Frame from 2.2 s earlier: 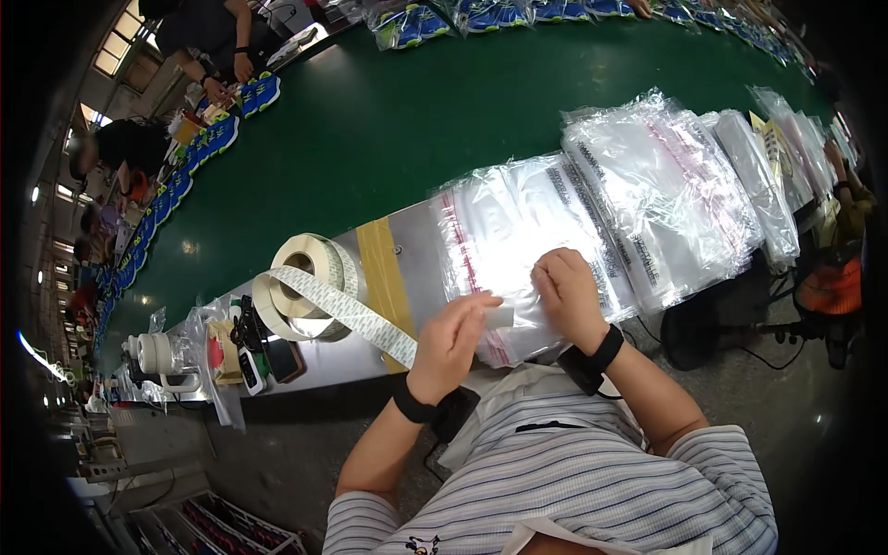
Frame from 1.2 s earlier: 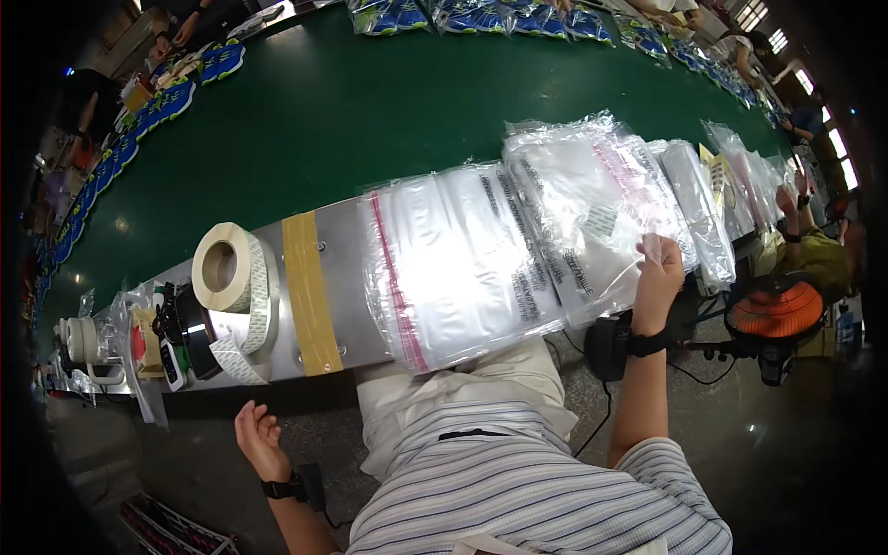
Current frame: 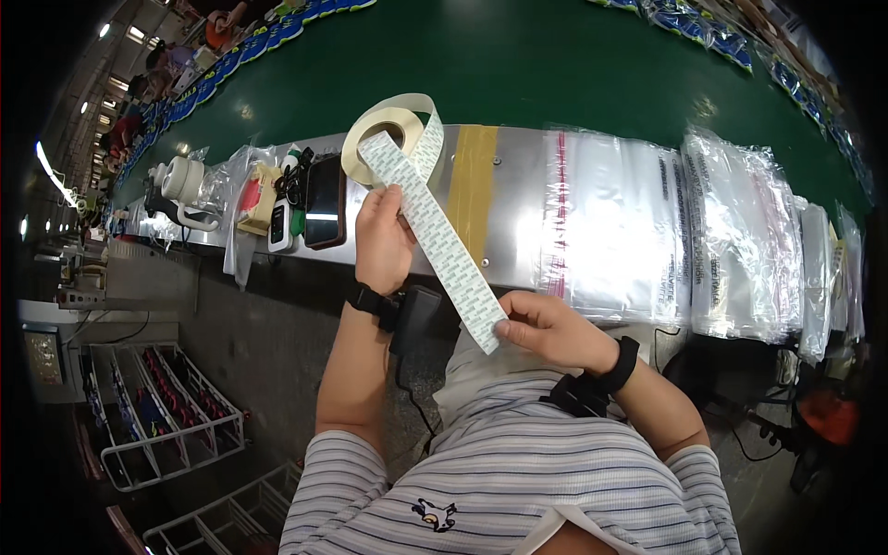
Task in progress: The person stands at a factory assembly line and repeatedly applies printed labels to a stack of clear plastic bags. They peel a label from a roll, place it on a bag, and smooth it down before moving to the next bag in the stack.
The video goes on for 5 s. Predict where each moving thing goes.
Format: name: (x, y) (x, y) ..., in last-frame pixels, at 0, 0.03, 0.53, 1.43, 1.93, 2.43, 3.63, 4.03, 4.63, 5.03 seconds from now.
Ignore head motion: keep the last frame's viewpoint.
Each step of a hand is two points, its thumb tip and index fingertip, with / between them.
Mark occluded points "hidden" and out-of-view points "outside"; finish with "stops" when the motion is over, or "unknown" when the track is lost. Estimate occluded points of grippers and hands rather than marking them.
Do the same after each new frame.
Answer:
clear plastic bag: (612, 226) (612, 226) (612, 226) (612, 226) (612, 226) (612, 226) (632, 215) (625, 226) (747, 240) (747, 240)
left hand: (395, 193)/(410, 192) (391, 185)/(406, 185) (503, 258)/(487, 199) (561, 226)/(561, 219) (569, 231)/(574, 212) (541, 254)/(527, 215) (644, 228)/(649, 231) (501, 227)/(513, 216) (538, 296)/(549, 225) (555, 297)/(516, 211)
right hand: (496, 331)/(494, 330) (500, 328)/(497, 328) (554, 201)/(545, 227) (565, 235)/(558, 234) (615, 194)/(607, 202) (594, 258)/(617, 236) (678, 251)/(670, 253) (611, 291)/(615, 271) (734, 308)/(738, 297) (580, 262)/(576, 262)

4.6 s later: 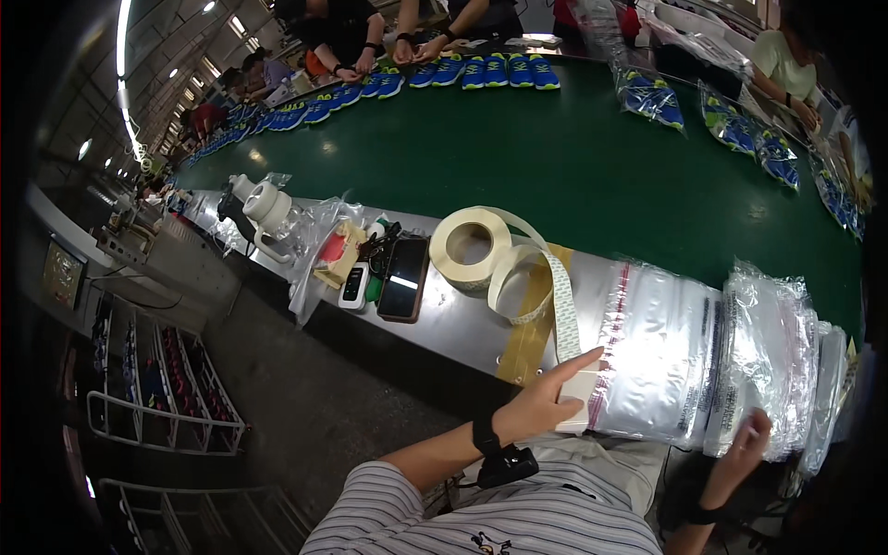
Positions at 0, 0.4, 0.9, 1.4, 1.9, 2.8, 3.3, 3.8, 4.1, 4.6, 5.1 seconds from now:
clear plastic bag: (655, 354) (655, 354) (655, 354) (655, 354) (655, 354) (648, 348) (653, 355) (763, 363) stops
small white label: hidden hidden hidden (545, 348) (594, 346) (660, 341) hidden hidden hidden hidden hidden
left hand: (575, 408)/(596, 348) (589, 412)/(572, 334) (591, 402)/(589, 386) (534, 334)/(541, 338) (611, 420)/(613, 360) (659, 330)/(672, 340) (537, 354)/(561, 349) (512, 378)/(513, 358) (566, 356)/(568, 330) (523, 330)/(506, 302) (416, 280)/(387, 267)
right hand: (743, 426)/(748, 417) (616, 385)/(613, 384) (594, 407)/(592, 397) (575, 367)/(571, 355) (637, 367)/(652, 362) (695, 370)/(685, 371) (618, 404)/(635, 377) (801, 420)/(799, 418) (647, 406)/(646, 386) (587, 394)/(587, 398) (606, 391)/(604, 395)

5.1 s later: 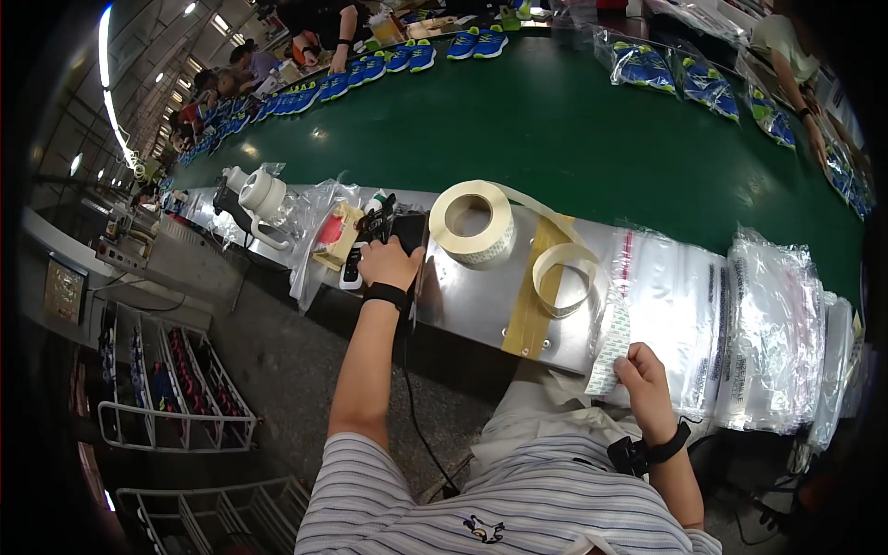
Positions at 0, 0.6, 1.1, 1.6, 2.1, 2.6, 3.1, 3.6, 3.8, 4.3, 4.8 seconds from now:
clear plastic bag: (666, 326) (666, 326) (666, 326) (666, 326) (666, 326) (666, 326) (666, 326) (664, 321) (667, 320) (745, 328) (773, 335)
small white label: hidden hidden hidden hidden (547, 327) (597, 327) (637, 327) (669, 325) (681, 337) hidden hidden
left hand: (419, 253)/(389, 242) (444, 256)/(410, 219) (588, 360)/(565, 307) (590, 362)/(591, 344) (532, 316)/(544, 311) (613, 401)/(616, 340) (606, 394)/(614, 340) (674, 306)/(683, 318) (688, 310)/(691, 324) (486, 336)/(490, 327) (568, 332)/(577, 316)
right hand: (617, 360)/(615, 364) (615, 365)/(612, 375) (595, 383)/(599, 380) (589, 366)/(587, 359) (598, 347)/(596, 342) (647, 343)/(668, 331) (647, 334)/(660, 335) (720, 344)/(711, 346) (710, 344)/(703, 337) (745, 335)/(734, 335) (698, 392)/(700, 377)

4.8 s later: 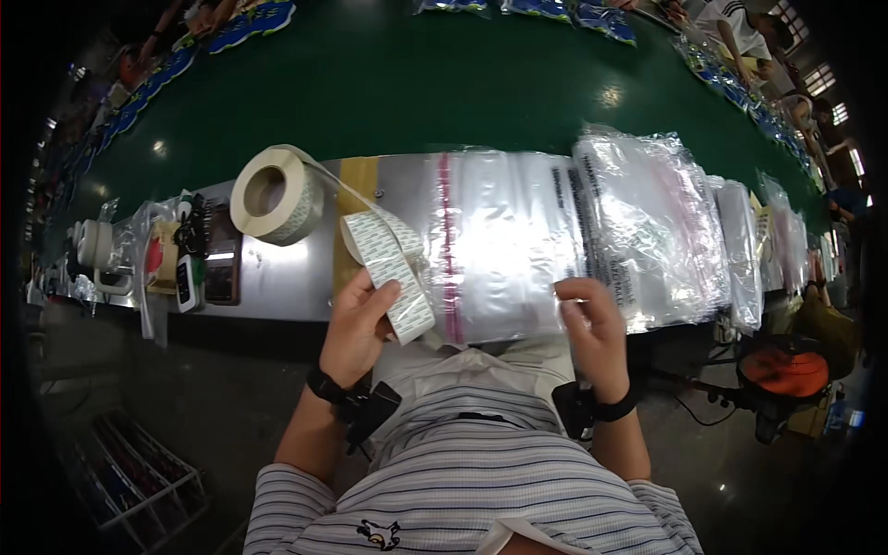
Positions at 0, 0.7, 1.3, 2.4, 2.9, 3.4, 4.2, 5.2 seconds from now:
clear plastic bag: (505, 246) (505, 246) (505, 246) (512, 240) (653, 233) stops
small white label: hidden hidden (457, 286) hidden (656, 235) stops
left hand: (393, 284)/(400, 263) (408, 294)/(403, 281) (456, 289)/(444, 251) (471, 220)/(503, 239) (375, 344)/(374, 337) (384, 341)/(376, 323) (369, 241)/(382, 243) (418, 320)/(413, 305)
right hand: (574, 310)/(572, 292) (416, 292)/(414, 286) (494, 263)/(509, 255) (508, 312)/(511, 287) (705, 292)/(711, 295) (476, 324)/(475, 309) (429, 350)/(422, 339) (426, 321)/(423, 313)

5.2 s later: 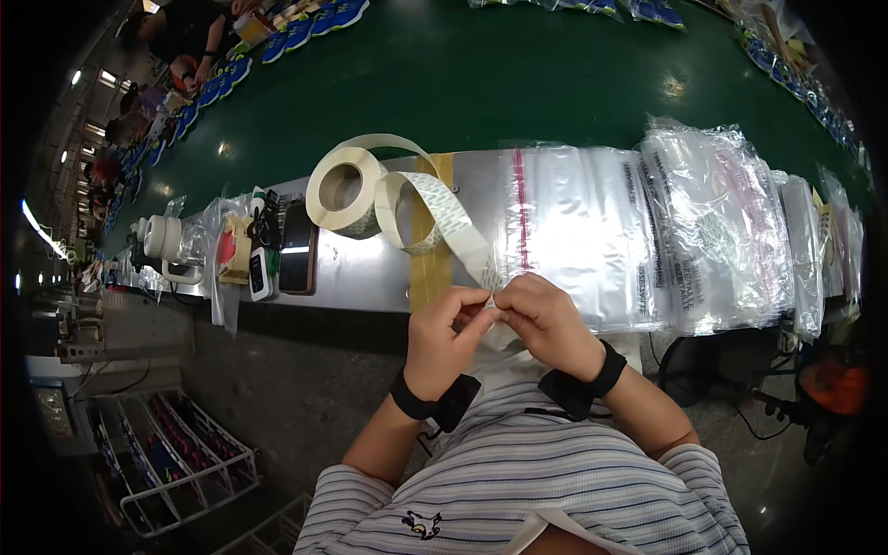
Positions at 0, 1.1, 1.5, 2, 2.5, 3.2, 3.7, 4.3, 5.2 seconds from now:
clear plastic bag: (583, 239) (583, 239) (583, 239) (583, 239) (579, 240) (582, 235) (718, 220) (725, 228) hidden
clear plastic bag: hidden hidden hidden hidden hidden hidden (584, 238) (587, 232) (677, 215)
small white label: hidden hidden (431, 223) (529, 255) hidden hidden (714, 230) (714, 233) hidden
small white label: hidden (498, 338) (421, 277) (519, 273) (533, 263) (529, 263) (526, 263) (569, 252) hidden
left hand: (491, 313)/(486, 298) (486, 336)/(495, 308) (404, 269)/(435, 231) (494, 263)/(513, 238) (513, 251)/(537, 233) (506, 202)/(574, 224) (503, 257)/(518, 234) (552, 229)/(577, 230) (526, 245)/(537, 232)
right hand: (499, 314)/(496, 306) (495, 291)/(501, 290) (507, 270)/(516, 269) (565, 255)/(583, 249) (613, 253)/(616, 252) (591, 294)/(600, 263) (711, 279)/(730, 269) (611, 252)/(609, 258) (714, 232)/(698, 234)

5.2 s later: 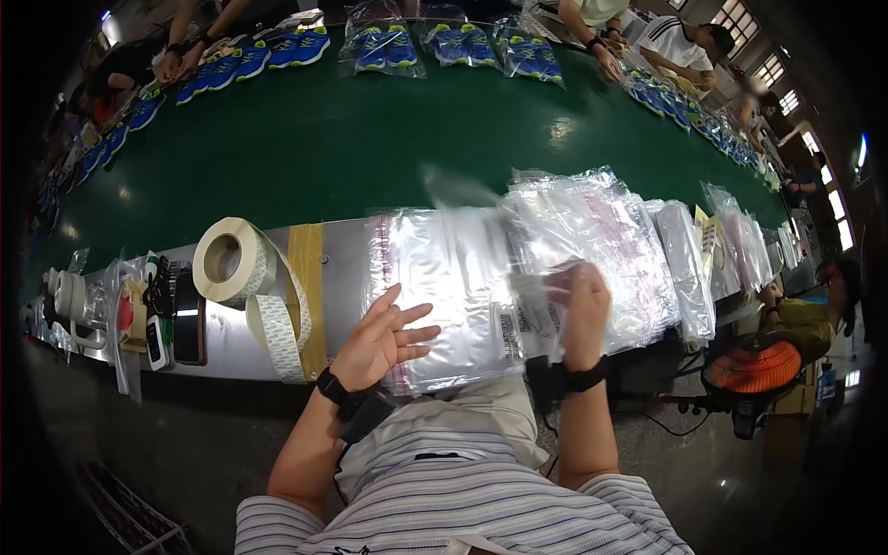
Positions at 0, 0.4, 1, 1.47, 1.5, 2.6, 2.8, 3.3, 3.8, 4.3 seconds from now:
clear plastic bag: (541, 264) (589, 268) (589, 268) (589, 268) (589, 268) (589, 268) (589, 268) (589, 268) (589, 268) hidden
clear plastic bag: (447, 301) (447, 301) (447, 301) (447, 301) (447, 301) (447, 301) (447, 297) (450, 294) (451, 300) (594, 272)
small white label: hidden hidden hidden (307, 319) (317, 322) (420, 321) (401, 319) (458, 306) (473, 310) (584, 287)
left hand: (393, 309)/(404, 294) (287, 373)/(264, 352) (322, 356)/(304, 338) (299, 321)/(313, 314) (313, 328)/(330, 319) (389, 312)/(416, 327) (381, 307)/(411, 326) (456, 283)/(468, 277) (395, 333)/(426, 331) (303, 368)/(282, 342)
right hand: (579, 275)/(563, 279) (646, 319)/(656, 313) (360, 368)/(361, 364) (371, 323)/(383, 317) (378, 319)/(393, 312) (439, 316)/(456, 309) (467, 309)/(473, 310) (510, 310)/(503, 311) (447, 341)/(449, 335) (657, 320)/(666, 318)

